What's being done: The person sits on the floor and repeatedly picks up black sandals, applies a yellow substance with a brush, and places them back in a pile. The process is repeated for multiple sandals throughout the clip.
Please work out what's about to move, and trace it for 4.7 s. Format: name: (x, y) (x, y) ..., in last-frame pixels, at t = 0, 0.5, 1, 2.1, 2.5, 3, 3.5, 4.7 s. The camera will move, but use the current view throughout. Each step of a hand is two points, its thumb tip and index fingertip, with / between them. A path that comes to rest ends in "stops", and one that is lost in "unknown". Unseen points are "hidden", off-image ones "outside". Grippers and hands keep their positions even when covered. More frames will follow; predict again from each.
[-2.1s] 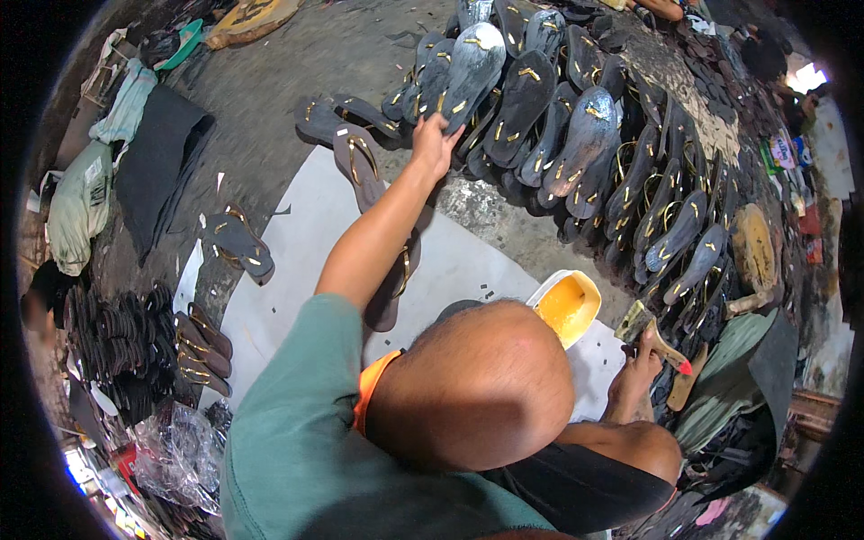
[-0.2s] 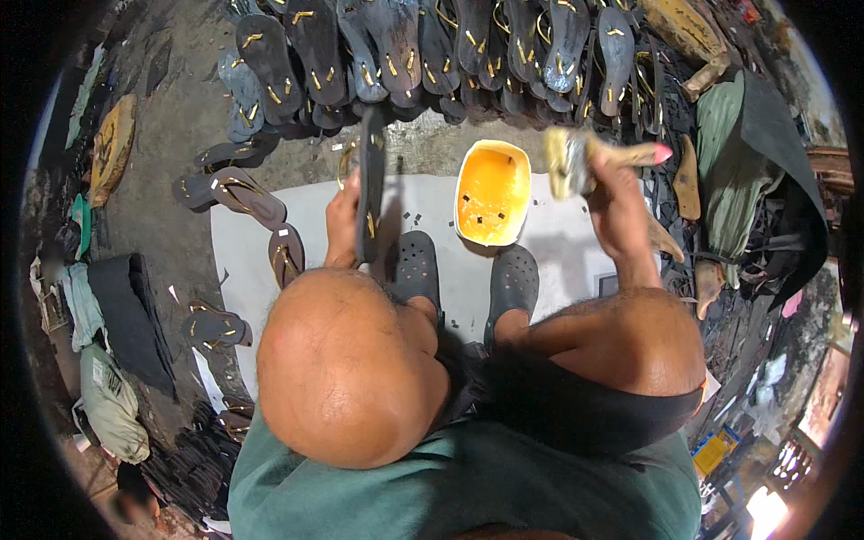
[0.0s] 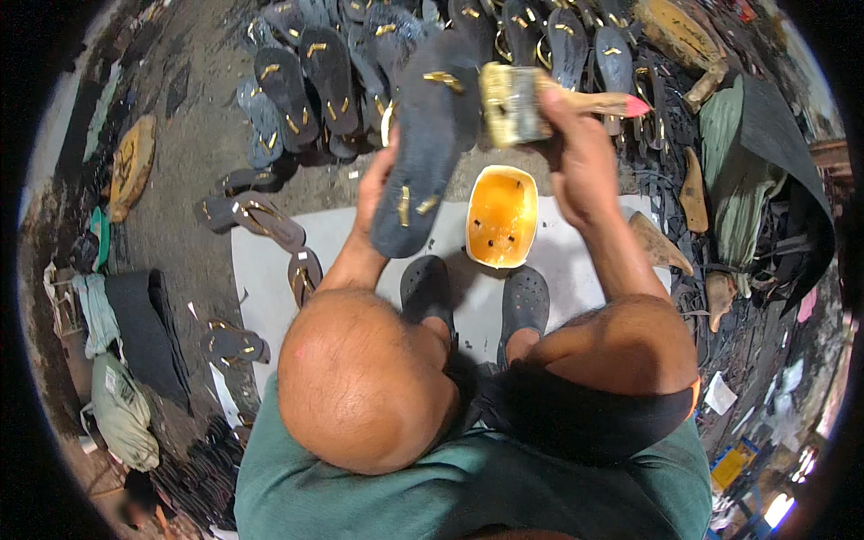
wooden brush with red tip: (553, 104) (580, 92) (617, 93) (563, 174) (616, 89) (489, 147) (504, 255) (453, 249)
black sandal with gold straps: (424, 146) (477, 144) (471, 143) (405, 83) (426, 95) (446, 62) (419, 77) (380, 90)
left hand: (389, 144)/(423, 129) (431, 136)/(467, 118) (424, 140)/(455, 110) (360, 86)/(403, 63) (377, 75)/(427, 56) (395, 52)/(456, 39) (381, 48)/(439, 35) (359, 66)/(406, 49)
right hand: (549, 94)/(525, 89) (529, 100)/(527, 90) (578, 77)/(574, 68) (503, 181)/(501, 166) (551, 98)/(557, 62) (464, 150)/(446, 115) (454, 240)/(440, 219) (446, 239)/(427, 222)

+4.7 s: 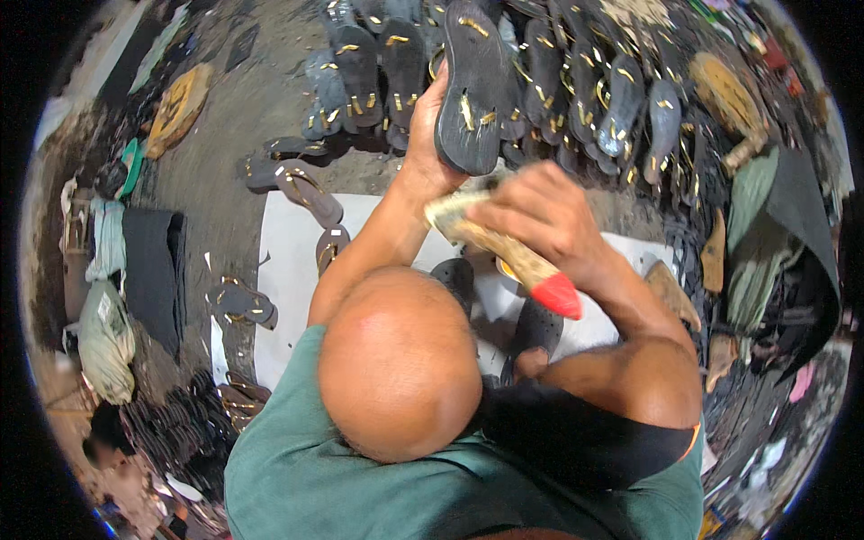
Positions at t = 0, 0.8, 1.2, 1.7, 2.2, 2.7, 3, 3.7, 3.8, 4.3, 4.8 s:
wooden brush with red tip: (502, 247) (648, 215) (662, 223) (618, 219) (587, 215) (593, 259) (584, 259) (668, 110) (642, 125) (681, 135) (636, 133)
black sandal with gold straps: (473, 88) (374, 254) (323, 70) (324, 83) stops
black and brown sandal with gold straps: (332, 248) (332, 248) (351, 242) (371, 235) (391, 228) (433, 226) (434, 221) (536, 155) (538, 158) (532, 138) (523, 95)
left hand: (449, 63)/(494, 60) (359, 278)/(363, 270) (326, 106)/(325, 102) (342, 211)/(321, 207) (385, 297)/(365, 276) (425, 256)/(422, 240) (436, 246)/(435, 224) (519, 120)/(539, 100) (522, 128)/(542, 107) (489, 110)/(532, 92) (487, 56)/(545, 58)
right hand: (497, 237)/(485, 217) (643, 204)/(632, 200) (655, 215)/(649, 206) (597, 220)/(602, 216) (560, 223)/(567, 220) (578, 261)/(579, 258) (575, 266)/(581, 263) (644, 92)/(632, 89) (596, 127)/(592, 112) (643, 120)/(641, 105) (587, 144)/(590, 128)

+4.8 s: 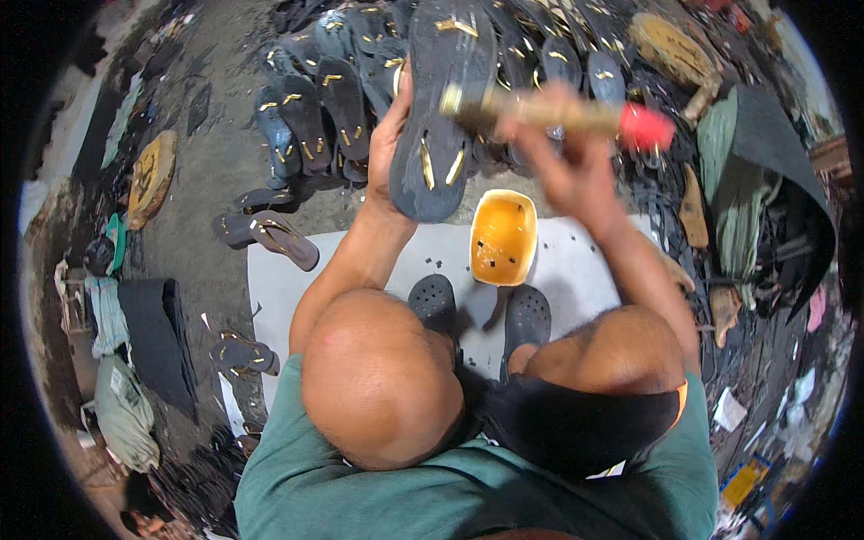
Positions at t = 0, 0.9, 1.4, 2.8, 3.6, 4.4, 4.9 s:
wooden brush with red tip: (553, 115) (610, 48) (584, 160) (662, 266) (613, 245) (553, 231) (553, 231)
black and brown sandal with gold straps: (441, 108) (478, 140) (469, 86) (577, 56) (564, 88) stops
left hand: (400, 80)/(455, 66) (457, 115)/(484, 88) (434, 58)/(471, 35) (577, 28)/(591, 49) (569, 151)/(562, 150) (432, 201)/(439, 180) (387, 309)/(388, 302)
right hand: (506, 140)/(505, 123) (560, 49)/(562, 38) (534, 167)/(533, 144) (652, 260)/(641, 250) (604, 241)/(591, 245) (572, 269)/(562, 276) (580, 287)/(570, 296)

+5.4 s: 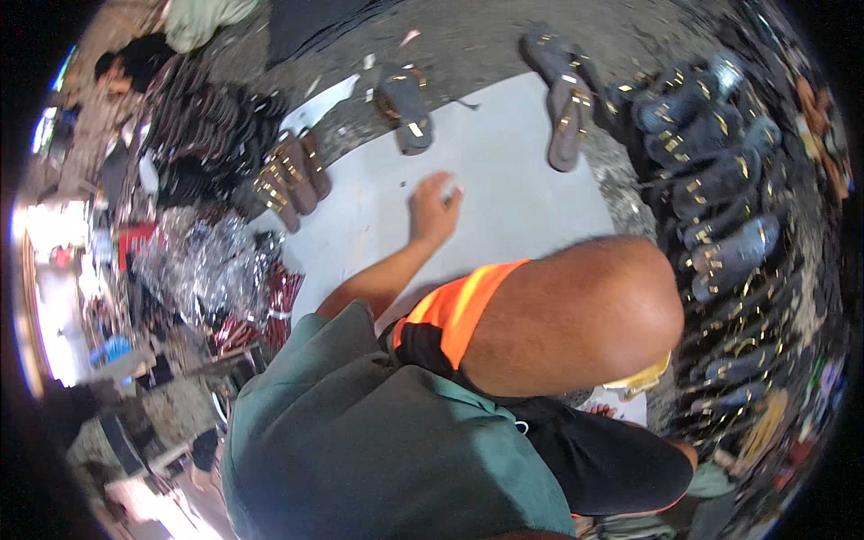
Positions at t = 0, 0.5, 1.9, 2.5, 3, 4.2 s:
wooden brush with red tip: (639, 387) (639, 387) (639, 387) (639, 387) (637, 385) (623, 409)
bunch of brown sandals with gold straps: (292, 175) (295, 172) (289, 159) (476, 98) (566, 144) (567, 154)
left hand: (461, 191)/(450, 177) (312, 191)/(271, 204) (285, 162)/(293, 165) (460, 136)/(447, 112) (516, 263)/(520, 225) (568, 159)/(562, 160)
right hand: (622, 397)/(614, 397) (653, 375)/(645, 377) (635, 400)/(625, 398) (619, 405)/(609, 401) (640, 388)/(634, 378) (626, 415)/(627, 397)

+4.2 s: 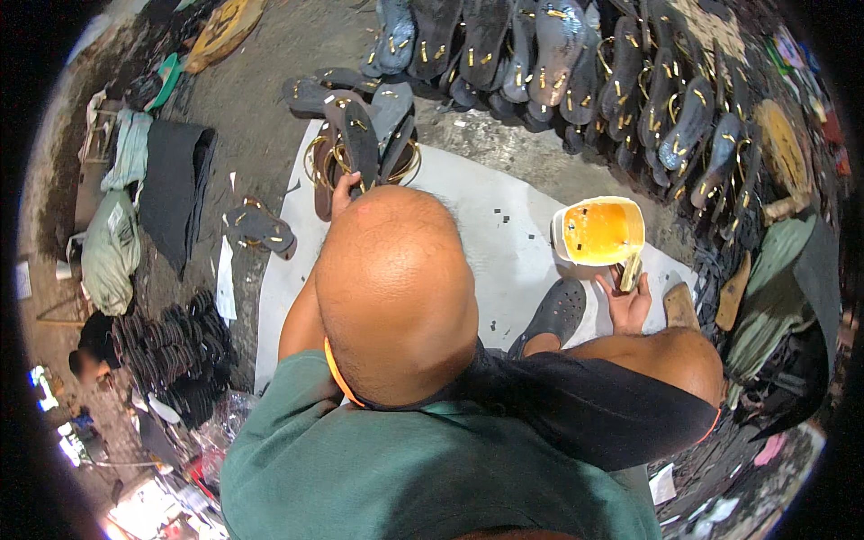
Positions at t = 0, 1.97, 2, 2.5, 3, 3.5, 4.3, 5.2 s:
wooden brush with red tip: (629, 274) (680, 265) (693, 260) (671, 232) (717, 207) (661, 255) (651, 302) (681, 277)
black sandal with gold straps: (354, 138) (619, 112) (618, 131) (610, 210) (636, 208) (674, 154) (655, 141) (654, 102)
left hand: (369, 154)/(374, 156) (511, 23)/(540, 39) (538, 64)/(557, 75) (574, 176)/(597, 181) (574, 162)/(609, 170) (579, 98)/(625, 107) (592, 86)/(630, 105) (609, 71)/(624, 81)
right hand: (645, 273)/(632, 258) (675, 262)/(666, 251) (693, 256)/(685, 237) (628, 238)/(638, 220) (694, 195)/(684, 185) (620, 246)/(626, 229) (605, 287)/(611, 267) (650, 260)/(657, 248)

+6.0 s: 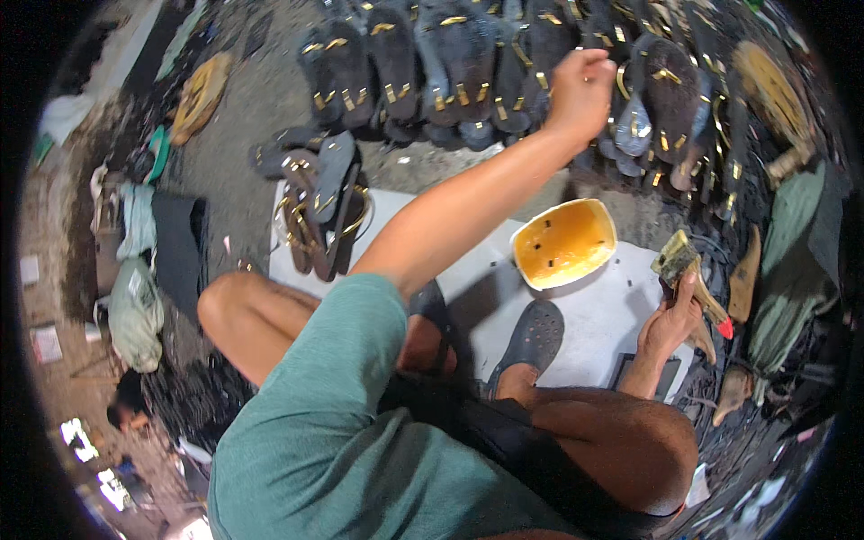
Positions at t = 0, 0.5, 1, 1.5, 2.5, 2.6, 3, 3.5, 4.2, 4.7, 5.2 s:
wooden brush with red tip: (693, 282) (593, 223) (629, 249) (598, 272) (600, 274) (600, 274) (600, 274) (608, 266) (667, 299) (601, 235) (630, 292)
black and brown sandal with gold straps: (332, 175) (339, 171) (417, 234) (429, 253) (429, 253) (429, 253) (429, 253) (427, 216) (437, 246) (454, 247) (481, 214)
left hand: (613, 67)/(604, 59) (344, 195)/(331, 197) (410, 244)/(409, 248) (416, 247)/(391, 232) (417, 226)/(412, 214) (416, 226)/(412, 216) (412, 224)/(407, 215) (426, 247)/(409, 234) (430, 263)/(434, 239) (454, 253)/(455, 232) (457, 190)/(493, 188)
right hand: (689, 273)/(683, 260) (578, 227)/(602, 217) (625, 245)/(611, 247) (591, 288)/(584, 286) (686, 104)/(686, 104) (692, 111)/(691, 111) (714, 124)/(712, 120) (620, 266)/(607, 256) (672, 293)/(662, 272) (592, 235)/(597, 234) (616, 289)/(623, 290)

